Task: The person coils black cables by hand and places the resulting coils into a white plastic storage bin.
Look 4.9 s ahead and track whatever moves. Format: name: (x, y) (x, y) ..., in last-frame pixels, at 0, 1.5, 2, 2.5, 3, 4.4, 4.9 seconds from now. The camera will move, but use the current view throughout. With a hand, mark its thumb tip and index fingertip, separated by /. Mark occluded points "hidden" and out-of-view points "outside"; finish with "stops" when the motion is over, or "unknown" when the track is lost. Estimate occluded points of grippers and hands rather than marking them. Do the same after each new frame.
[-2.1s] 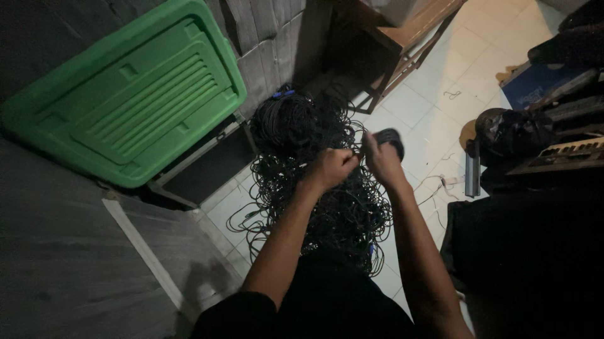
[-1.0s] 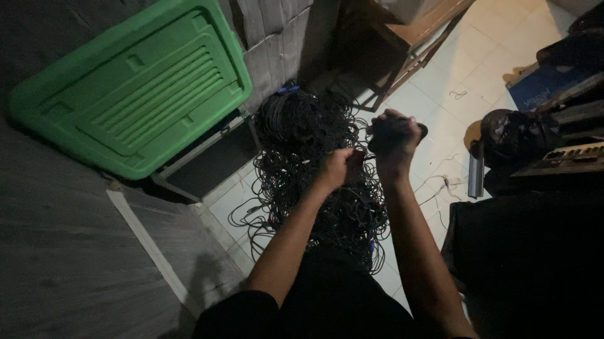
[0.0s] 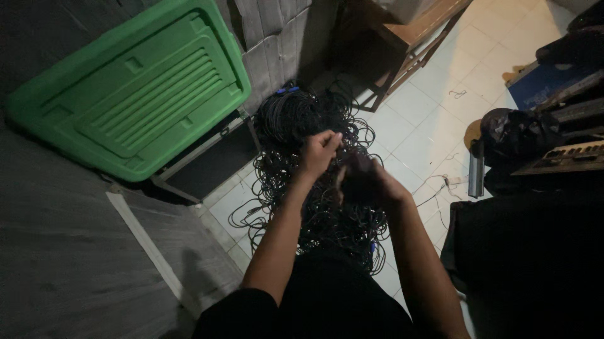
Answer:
black coiled cable: (361, 181) (375, 157) (380, 155) (348, 194) (378, 151) (372, 161) (395, 143)
left hand: (340, 135)/(341, 147) (354, 146)/(354, 155) (356, 147)/(351, 147) (345, 137)/(344, 149) (357, 154)/(356, 145) (348, 137)/(350, 141) (359, 164)/(351, 173)
right hand: (379, 159)/(341, 183) (412, 131)/(351, 148) (363, 143)/(363, 154) (366, 174)/(327, 203) (413, 130)/(354, 138) (401, 133)/(355, 156) (399, 117)/(380, 121)

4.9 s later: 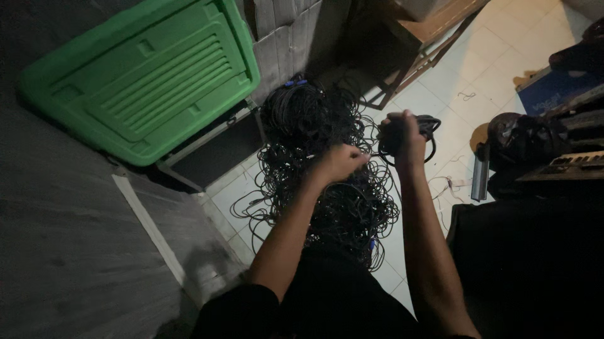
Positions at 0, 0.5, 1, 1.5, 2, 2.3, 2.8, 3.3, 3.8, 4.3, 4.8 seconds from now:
black coiled cable: (404, 137) (357, 182) (371, 169) (404, 133) (378, 160) (357, 189) (369, 176) (403, 139) (369, 166) (353, 189) (385, 159)
left hand: (366, 158)/(357, 166) (359, 128)/(353, 142) (357, 129)/(358, 142) (368, 166)/(368, 155) (368, 144)/(358, 156) (372, 140)/(366, 151) (359, 137)/(358, 148) (358, 168)/(355, 169) (370, 145)/(361, 154) (357, 134)/(353, 148) (360, 155)/(358, 161)
right hand: (409, 111)/(390, 115) (354, 161)/(356, 177) (398, 159)/(370, 154) (432, 107)/(392, 105) (374, 145)/(364, 158) (352, 183)/(345, 186) (391, 185)/(351, 177) (415, 115)/(391, 115) (367, 146)/(354, 161) (357, 178)/(344, 187) (413, 141)/(367, 162)

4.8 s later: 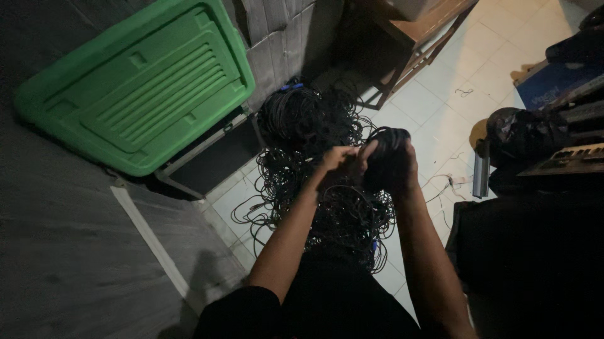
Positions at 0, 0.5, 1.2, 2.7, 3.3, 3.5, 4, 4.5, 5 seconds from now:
black coiled cable: (385, 160) (390, 154) (356, 193) (349, 194) (385, 158) (399, 146) (395, 154) (354, 194) (378, 175)
left hand: (361, 157)/(359, 163) (362, 180)/(355, 179) (367, 136)/(359, 149) (359, 135)/(352, 152) (356, 150)/(357, 159) (353, 162)/(356, 164) (366, 169)/(355, 180) (357, 134)/(352, 147) (352, 139)/(353, 152)
right hand: (411, 141)/(366, 164) (392, 132)/(371, 139) (371, 162)/(346, 164) (363, 170)/(341, 185) (420, 139)/(364, 162) (432, 119)/(377, 128) (394, 126)/(374, 136) (358, 166)/(343, 181) (414, 161)/(373, 153)

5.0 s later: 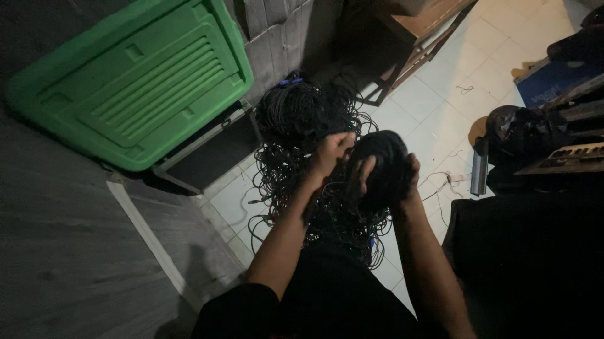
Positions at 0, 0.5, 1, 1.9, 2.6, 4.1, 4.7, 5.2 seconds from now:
black coiled cable: (379, 170) (409, 143) (380, 152) (396, 154) (401, 157) (399, 131) (348, 181) (373, 159)
left hand: (354, 133)/(354, 147) (357, 169)/(353, 167) (366, 161)/(359, 163) (351, 149)/(353, 161) (367, 143)/(354, 156) (357, 137)/(350, 145) (348, 121)/(347, 133) (347, 129)/(352, 136)
right hand: (416, 155)/(375, 148) (451, 128)/(410, 124) (369, 143)/(360, 151) (459, 138)/(389, 152) (385, 141)/(381, 144) (373, 116)/(378, 135) (356, 170)/(345, 173) (400, 142)/(367, 133)

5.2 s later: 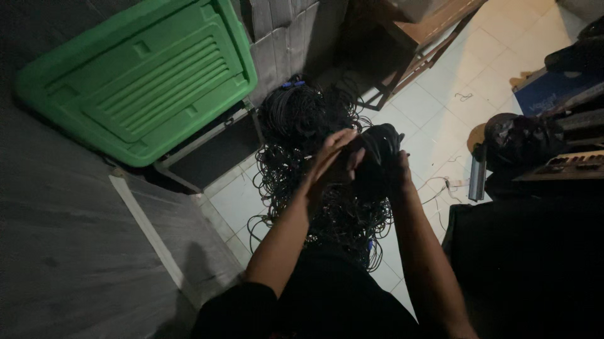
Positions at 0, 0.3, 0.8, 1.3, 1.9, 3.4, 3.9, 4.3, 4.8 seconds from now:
black coiled cable: (377, 162) (386, 154) (383, 168) (376, 153) (370, 157) (526, 332) (564, 310) (590, 257) (603, 194)
left hand: (352, 131)/(357, 138) (363, 162)/(362, 144) (351, 157)/(378, 151) (358, 151)/(362, 145) (356, 157)/(354, 144) (524, 320)/(528, 307) (561, 298)/(567, 285) (586, 248)/(590, 232) (602, 183)/(603, 177)
right hand: (405, 146)/(372, 136) (411, 148)/(370, 149) (426, 145)/(380, 161) (416, 134)/(377, 132) (382, 165)/(406, 152) outside (592, 329)/(600, 321) outside outside

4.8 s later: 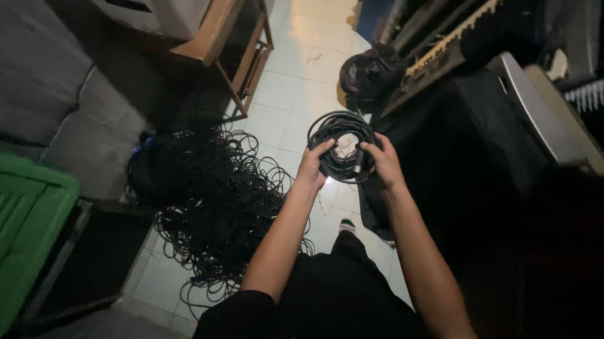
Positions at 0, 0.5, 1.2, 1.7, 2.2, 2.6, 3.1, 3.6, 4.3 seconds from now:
black coiled cable: (343, 147) (340, 84) (318, 18) outside outside outside outside outside outside
left hand: (331, 142)/(333, 134) (328, 84)/(326, 78) (310, 15)/(300, 9) outside outside outside outside outside outside
right hand: (365, 143)/(367, 133) (360, 74)/(358, 65) (332, 9)/(329, 3) outside outside outside outside outside outside

